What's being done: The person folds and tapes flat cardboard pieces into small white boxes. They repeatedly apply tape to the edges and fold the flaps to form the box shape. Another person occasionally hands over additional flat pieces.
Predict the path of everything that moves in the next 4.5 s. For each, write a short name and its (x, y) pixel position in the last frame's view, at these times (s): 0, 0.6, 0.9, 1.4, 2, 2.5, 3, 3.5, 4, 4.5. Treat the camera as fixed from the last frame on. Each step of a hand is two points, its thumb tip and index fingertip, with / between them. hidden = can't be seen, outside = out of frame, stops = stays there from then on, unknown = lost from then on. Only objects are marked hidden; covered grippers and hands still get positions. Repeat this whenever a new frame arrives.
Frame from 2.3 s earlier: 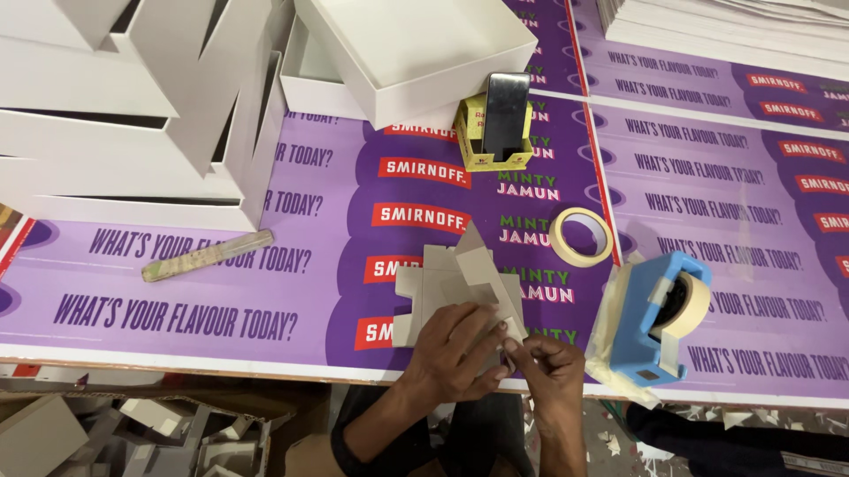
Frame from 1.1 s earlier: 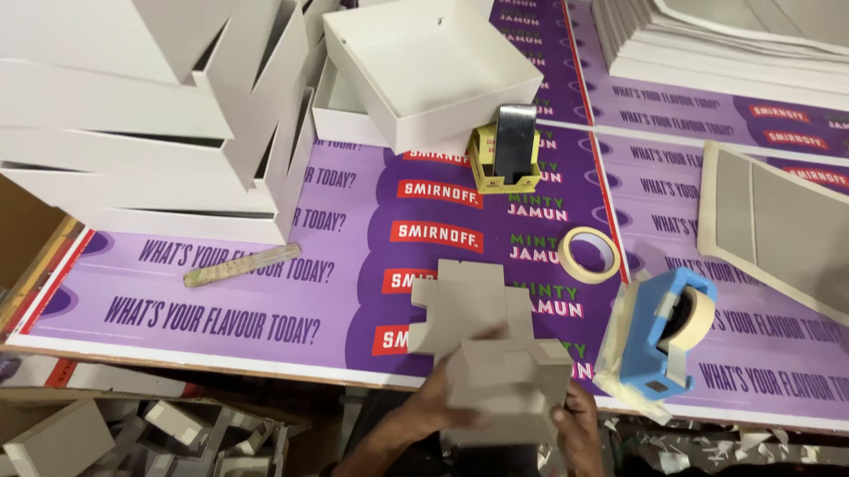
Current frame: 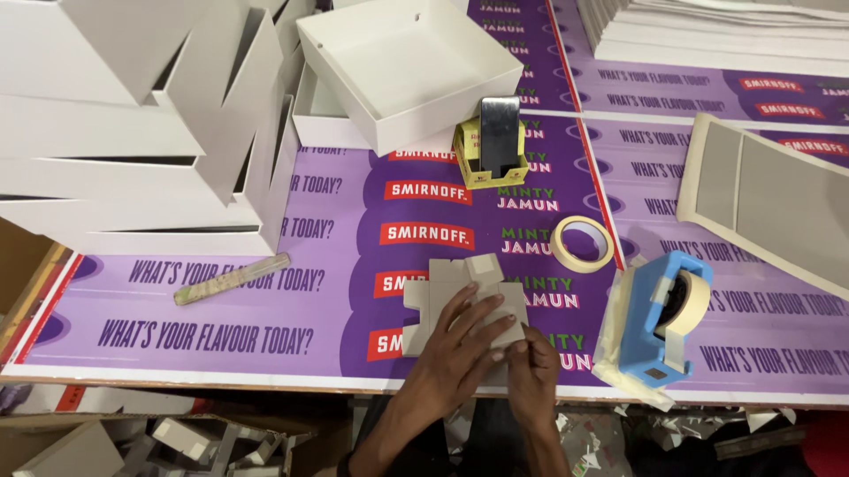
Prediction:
short piece of masking tape: hidden hidden hidden hidden hidden hidden hidden (748, 323) (722, 361) (589, 329)
left hand: (501, 355)/(511, 321) (500, 355)/(500, 340) (503, 359)/(504, 341) (504, 353)/(505, 335) (501, 357)/(507, 341) (511, 350)/(509, 336) (505, 345)/(503, 339) (505, 349)/(504, 336) (503, 346)/(507, 333) (492, 354)/(495, 332)
right hand: (515, 338)/(506, 327) (513, 350)/(513, 335) (514, 357)/(528, 348) (514, 360)/(522, 347) (494, 382)/(525, 359) (703, 363)/(684, 347) (668, 381)/(700, 357) (674, 343)/(740, 321) (675, 396)/(739, 371) (523, 374)/(592, 336)

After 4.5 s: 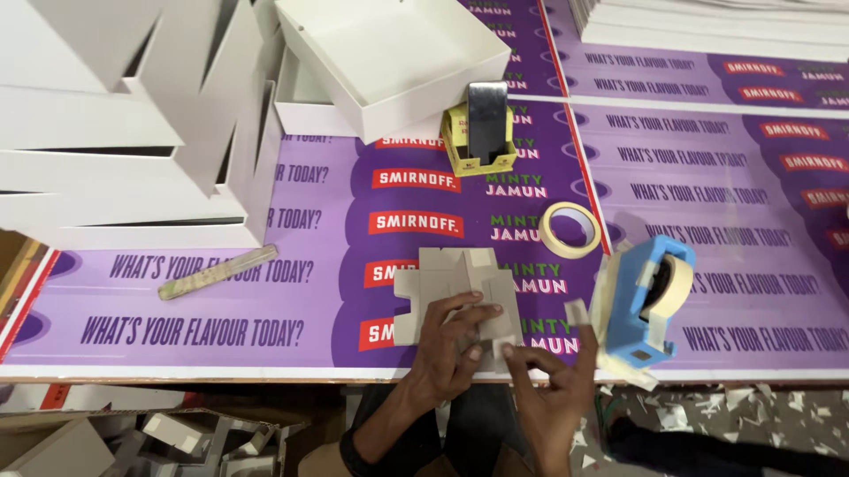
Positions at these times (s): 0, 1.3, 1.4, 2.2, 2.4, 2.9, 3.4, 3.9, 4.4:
small grey-white cardboard box: (486, 301) (451, 308) (453, 306) (491, 289) (493, 290) (503, 290) (505, 292) (421, 340) hidden
short piece of masking tape: (576, 313) (528, 300) (555, 305) (540, 323) (537, 350) (512, 323) hidden hidden hidden
left hand: (481, 340)/(483, 318) (430, 328)/(410, 317) (426, 332)/(404, 312) (492, 334)/(490, 321) (491, 335)/(488, 326) (498, 379)/(506, 323) (518, 343)/(522, 311) (418, 342)/(404, 310) (407, 344)/(406, 317)
right hand: (512, 359)/(579, 319) (466, 355)/(532, 295) (476, 347)/(553, 298) (508, 348)/(532, 314) (531, 348)/(537, 330) (511, 333)/(543, 298) (502, 350)/(558, 317) (472, 371)/(497, 348) (490, 327)/(518, 299)

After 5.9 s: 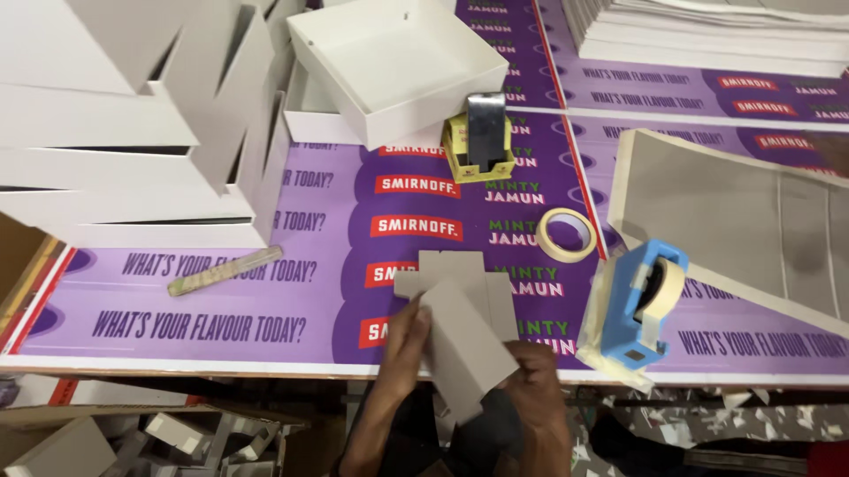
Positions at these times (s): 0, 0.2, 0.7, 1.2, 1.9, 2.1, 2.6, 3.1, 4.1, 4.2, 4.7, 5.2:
small grey-white cardboard box: (464, 344) (460, 300) (463, 288) (474, 285) (471, 279) (473, 273) (474, 280) (472, 279) (475, 287) (476, 287) (472, 294) (460, 301)
short piece of masking tape: hidden hidden hidden hidden hidden hidden (730, 334) (699, 368) (550, 278) (546, 274) (514, 293) (558, 316)
left hand: (423, 313)/(424, 295) (475, 323)/(472, 282) (481, 330)/(482, 316) (483, 332)/(484, 320) (475, 326)/(477, 316) (477, 327)/(478, 316) (479, 330)/(481, 322) (473, 327)/(477, 320) (489, 381)/(490, 321) (489, 368)/(493, 312) (480, 340)/(482, 308) (419, 328)/(406, 315)
right hand: (489, 378)/(489, 364) (487, 339)/(490, 334) (489, 331)/(502, 313) (509, 354)/(518, 335) (654, 347)/(658, 351) (642, 359)/(668, 351) (674, 351)/(718, 336) (641, 364)/(699, 361) (496, 326)/(555, 281) (495, 330)/(548, 284) (492, 340)/(517, 305) (485, 347)/(556, 313)

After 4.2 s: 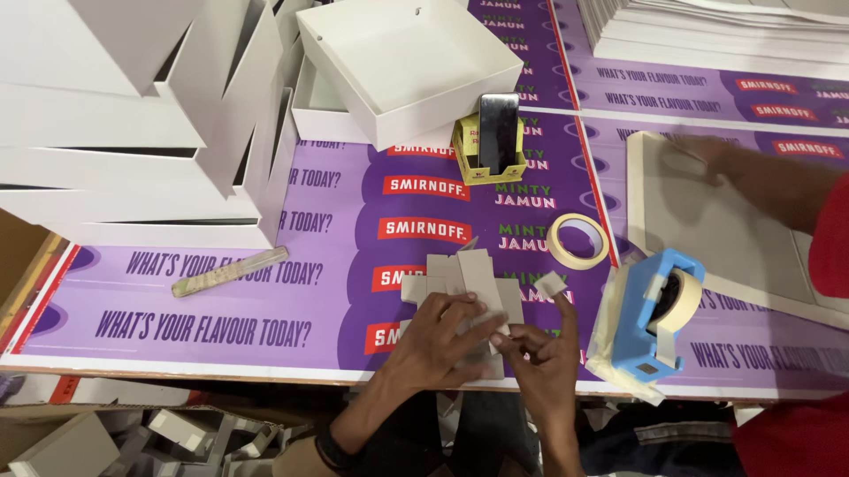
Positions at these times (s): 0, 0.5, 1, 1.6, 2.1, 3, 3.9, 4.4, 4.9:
small grey-white cardboard box: (479, 298) (475, 302) (463, 310) (455, 306) (463, 305) (467, 307) (486, 374) (467, 303) (465, 305)
short piece of masking tape: (549, 284) (515, 301) (561, 327) (520, 330) (497, 350) (491, 341) hidden hidden hidden
left hand: (492, 379)/(496, 322) (482, 350)/(485, 318) (420, 337)/(407, 323) (468, 353)/(457, 342) (467, 356)/(461, 341) (482, 354)/(483, 334) (471, 383)/(477, 328) (485, 351)/(471, 304) (474, 349)/(477, 327)
right hand: (497, 340)/(551, 293) (494, 348)/(519, 314) (487, 357)/(559, 323) (470, 356)/(481, 316) (497, 359)/(506, 337) (486, 353)/(509, 320) (519, 391)/(525, 354) (478, 328)/(472, 324) (484, 343)/(480, 326)

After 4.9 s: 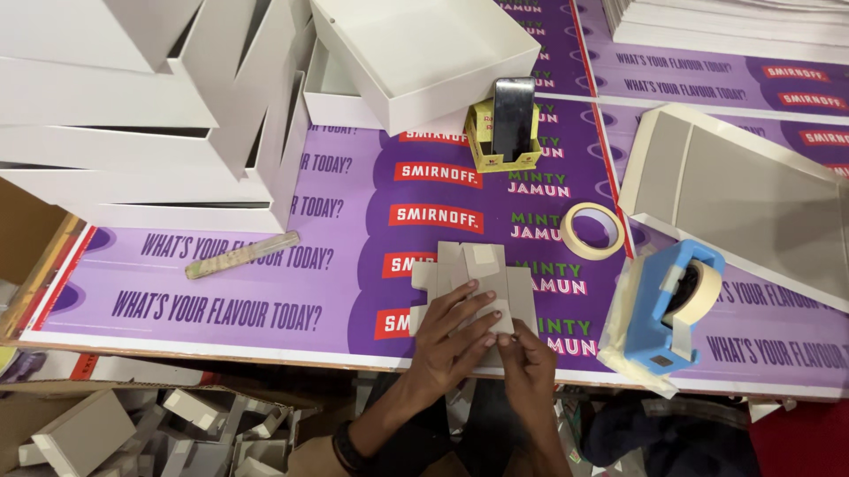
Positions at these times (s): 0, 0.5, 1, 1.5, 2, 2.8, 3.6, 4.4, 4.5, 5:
short piece of masking tape: hidden hidden hidden hidden (735, 320) hidden (529, 300) (530, 328) (555, 323) (541, 354)
left hand: (494, 339)/(498, 317) (494, 337)/(497, 316) (489, 335)/(488, 316) (488, 328)/(488, 311) (483, 331)/(486, 316) (480, 351)/(481, 324) (471, 336)/(489, 308) (469, 345)/(470, 311) (477, 342)/(476, 316) (488, 340)/(491, 328)
right hand: (504, 333)/(499, 316) (700, 359)/(739, 351) (688, 335)/(681, 343) (675, 366)/(683, 374) (682, 333)/(743, 322) (523, 390)/(583, 332) (495, 344)/(531, 304) (499, 344)/(548, 312) (505, 343)/(562, 309) (535, 344)/(552, 333)

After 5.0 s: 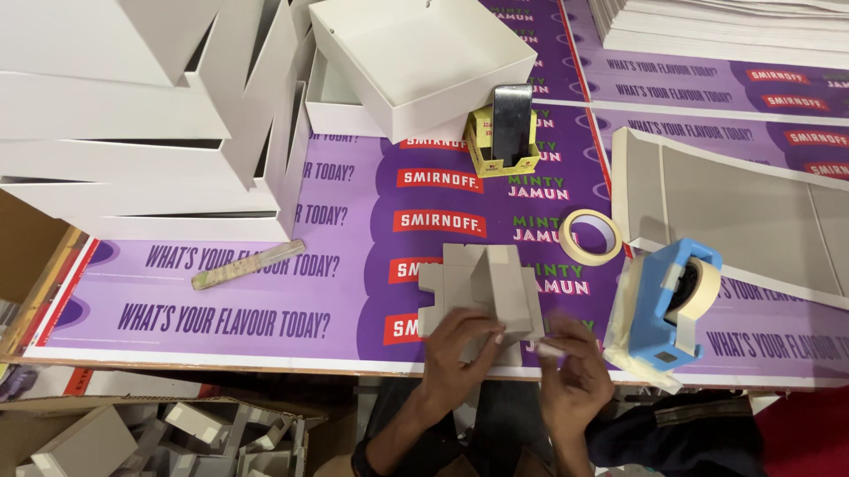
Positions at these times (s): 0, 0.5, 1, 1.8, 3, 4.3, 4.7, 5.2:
small grey-white cardboard box: (504, 293) (505, 290) (508, 282) outside hidden hidden hidden hidden
grey-white cardboard box blank: (475, 305) (475, 305) (475, 305) (475, 305) (506, 378) (501, 292) (511, 286) (508, 283)
short piece of masking tape: (549, 350) (518, 325) hidden hidden hidden hidden hidden hidden
left hand: (497, 338)/(500, 326) (501, 347)/(510, 327) (516, 333)/(520, 325) (433, 340)/(433, 310) (471, 359)/(477, 336) (518, 332)/(520, 286) (514, 325)/(524, 304) (522, 326)/(525, 305)
right hand: (542, 340)/(559, 328) (512, 331)/(551, 294) (509, 335)/(560, 302) outside/(378, 402) (541, 375)/(540, 358) (540, 313)/(531, 297) (528, 317)/(530, 311) (527, 326)/(538, 317)

